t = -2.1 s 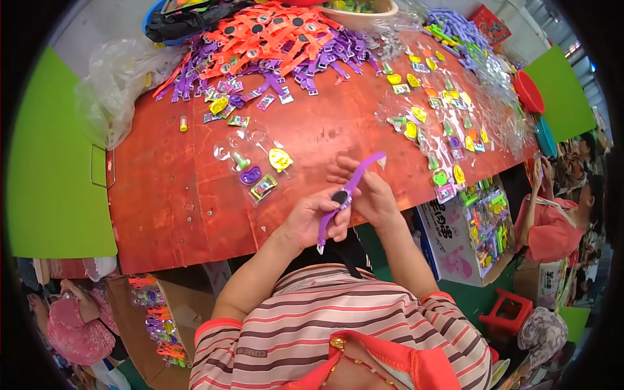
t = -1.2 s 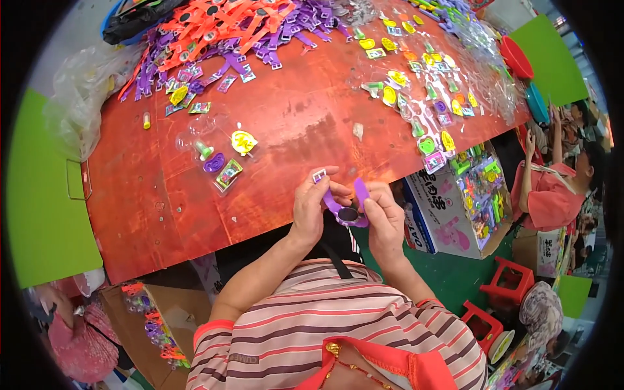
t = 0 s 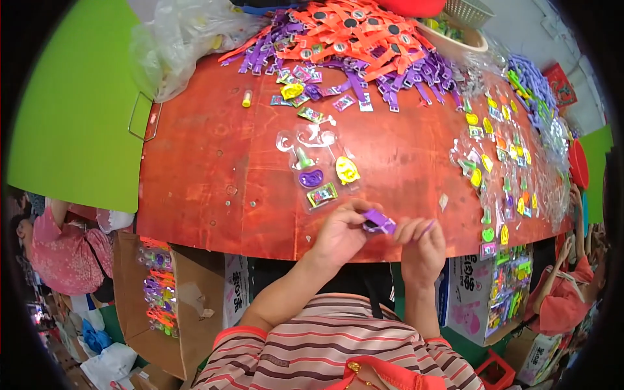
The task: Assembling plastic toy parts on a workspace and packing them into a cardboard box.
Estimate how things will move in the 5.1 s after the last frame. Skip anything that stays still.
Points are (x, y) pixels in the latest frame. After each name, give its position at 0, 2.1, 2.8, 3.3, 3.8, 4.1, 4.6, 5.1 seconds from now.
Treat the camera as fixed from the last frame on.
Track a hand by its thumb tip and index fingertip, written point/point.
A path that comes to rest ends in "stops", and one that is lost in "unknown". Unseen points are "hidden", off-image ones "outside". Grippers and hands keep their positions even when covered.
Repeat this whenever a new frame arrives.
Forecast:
purple toy watch: (378, 222) (328, 142) (326, 134) (328, 142) (320, 150) stops
blister tray with purple pacifier and green packet: (318, 170) (310, 179) (324, 169) (320, 172) (308, 175) (300, 164) stops
blister tray with yellow pacifier: (473, 169) (473, 169) (473, 169) (473, 169) (473, 169) (473, 169) (472, 167) (417, 168)
blister tray with green pacifier: (491, 226) (491, 226) (491, 226) (491, 226) (491, 226) (502, 233) (491, 227) (484, 223)
left hand: (361, 220)/(370, 206) (322, 147)/(319, 117) (316, 141)/(309, 109) (322, 150)/(319, 128) (310, 157)/(312, 126) (309, 156)/(312, 129) (463, 178)/(472, 156) (399, 175)/(421, 166)
right hand: (421, 230)/(415, 237) (329, 166)/(330, 164) (337, 135)/(329, 138) (332, 148)/(329, 149) (442, 189)/(460, 166) (477, 206)/(492, 190) (461, 205)/(479, 190) (458, 197)/(475, 182)

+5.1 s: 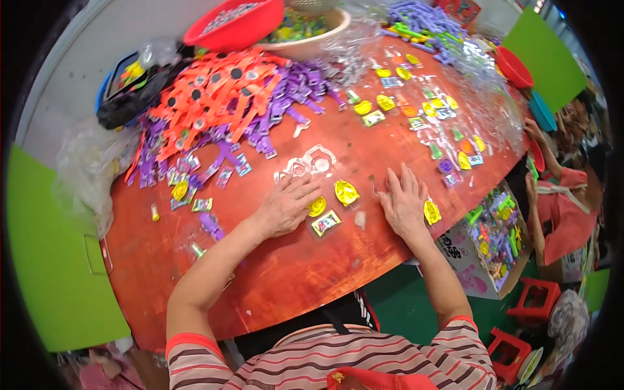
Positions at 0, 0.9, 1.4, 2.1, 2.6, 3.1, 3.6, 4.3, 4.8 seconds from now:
blister tray with yellow pacifier: (322, 194) (282, 214) stops
blister tray with green pacifier: (419, 210) (382, 202) stops
handful of toy eyeballs: hidden hidden hidden hidden (215, 129) (260, 202) (281, 232) (272, 274) (225, 246)
left hand: (305, 211)/(321, 191) (249, 181)/(251, 162) (207, 54)/(199, 39) (213, 54)/(204, 36) (189, 115)/(206, 100) (247, 178)/(256, 169) (265, 215)/(271, 200) (257, 256)/(265, 242) (196, 231)/(194, 221)
right hand: (381, 196)/(392, 170) (275, 174)/(265, 156) (217, 31)/(222, 30) (229, 1)/(234, 2) (211, 125)/(217, 122) (242, 182)/(245, 180) (259, 168)/(260, 177) (260, 180)/(259, 170) (226, 213)/(214, 215)

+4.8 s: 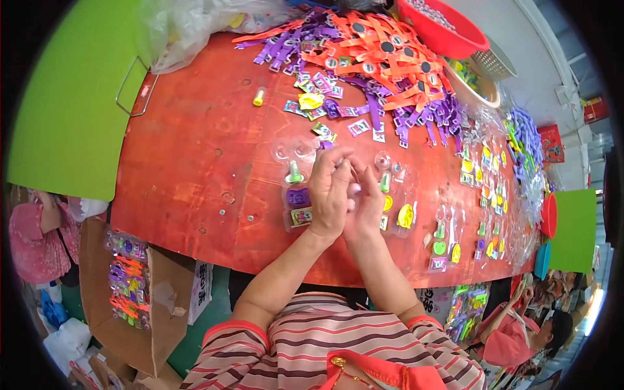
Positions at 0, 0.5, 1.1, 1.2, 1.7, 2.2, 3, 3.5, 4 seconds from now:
handful of toy eyeballs: (350, 193) (246, 176) (245, 196) (246, 197) (283, 252) (293, 255) (281, 249) (279, 250) (289, 249)
toy eyeball: hidden (332, 130) (299, 143) (304, 139) (305, 151) stops
left hand: (343, 161)/(346, 151) (232, 156)/(233, 144) (234, 179)/(236, 168) (234, 181)/(236, 170) (276, 226)/(287, 223) (286, 235)/(298, 229) (273, 229)/(286, 222) (268, 231)/(288, 224) (279, 230)/(297, 224)
right hand: (368, 166)/(349, 157) (314, 131)/(318, 117) (287, 144)/(280, 133) (288, 142)/(282, 131) (309, 226)/(303, 216) (311, 172)/(300, 153) (318, 158)/(315, 147) (304, 179)/(301, 159) (307, 169)/(311, 150)

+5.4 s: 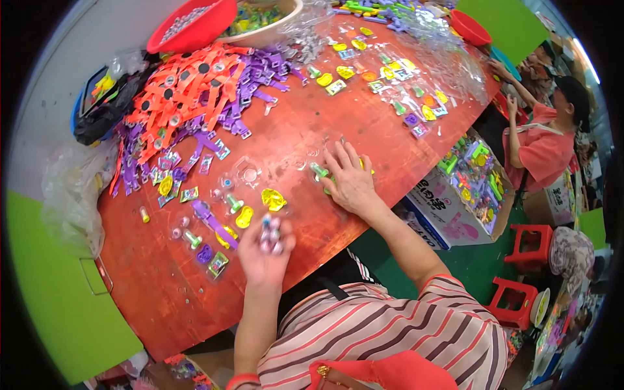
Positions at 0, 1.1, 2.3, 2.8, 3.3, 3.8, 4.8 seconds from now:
blister tray with green pacifier: (336, 174) (326, 183) (323, 188) (315, 185) (294, 197) stops
blister tray with yellow pacifier: (329, 74) (329, 74) (329, 74) (329, 74) (329, 74) (334, 105) (330, 150)
handful of toy eyeballs: (271, 237) (282, 149) (251, 229) (243, 234) (226, 247) (258, 231) (277, 119)
left hand: (255, 219)/(264, 209) (288, 149)/(285, 136) (252, 220)/(246, 208) (243, 226)/(236, 213) (224, 239)/(214, 228) (258, 222)/(252, 208) (286, 121)/(281, 107)
right hand: (325, 178)/(329, 151) (311, 196)/(314, 165) (297, 179)/(294, 171) (306, 169)/(304, 153) (287, 124)/(285, 102) (324, 127)/(330, 105) (322, 181)/(326, 162)

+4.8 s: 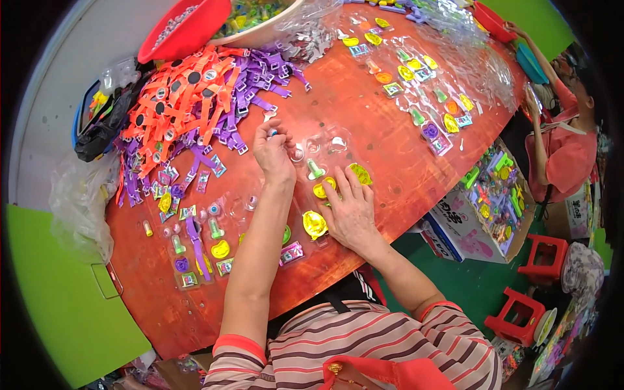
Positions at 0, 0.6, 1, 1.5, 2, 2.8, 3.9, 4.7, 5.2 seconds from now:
blister tray with yellow pacifier: (331, 173) (329, 174) (318, 166) (288, 183) stops
blister tray with purple pacifier and pink packet: (432, 124) (432, 124) (432, 124) (425, 126) (373, 180) (379, 182) (378, 172) stops
left hand: (284, 136)/(278, 120) (300, 136)/(299, 124) (279, 152)/(280, 141) (290, 169)/(290, 159) (260, 175)/(258, 163) (348, 142)/(353, 134) (353, 196)/(366, 181) (360, 205)/(369, 192) (361, 205)/(369, 194)
right hand: (323, 205)/(328, 183) (321, 207)/(325, 183) (313, 194)/(316, 169) (413, 131)/(426, 114) (364, 189)/(379, 163) (368, 190)/(386, 165) (372, 161)/(375, 147) (363, 145)/(361, 137) (367, 143)/(369, 136)

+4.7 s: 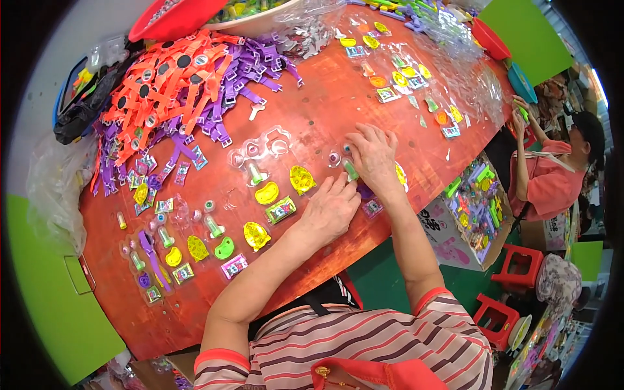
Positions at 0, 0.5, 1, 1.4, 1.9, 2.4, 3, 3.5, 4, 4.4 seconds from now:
toy eyeball: hidden hidden hidden hidden hidden (303, 239) (318, 198) (322, 192) stops
left hand: (345, 208)/(355, 194) (346, 208)/(354, 197) (350, 207)/(356, 196) (353, 206)/(359, 196) (357, 211)/(363, 196) (291, 223)/(313, 206) (234, 172)/(229, 164) (242, 160)/(236, 156) (242, 166)/(238, 161) (242, 170)/(237, 163)
right hand: (352, 147)/(350, 138) (356, 145)/(358, 138) (356, 148)/(358, 141) (355, 148)/(358, 146) (356, 151)/(358, 144) (307, 246)/(302, 228) (319, 202)/(317, 194) (322, 196)/(322, 190) (322, 190)/(321, 186) (321, 190)/(320, 187)

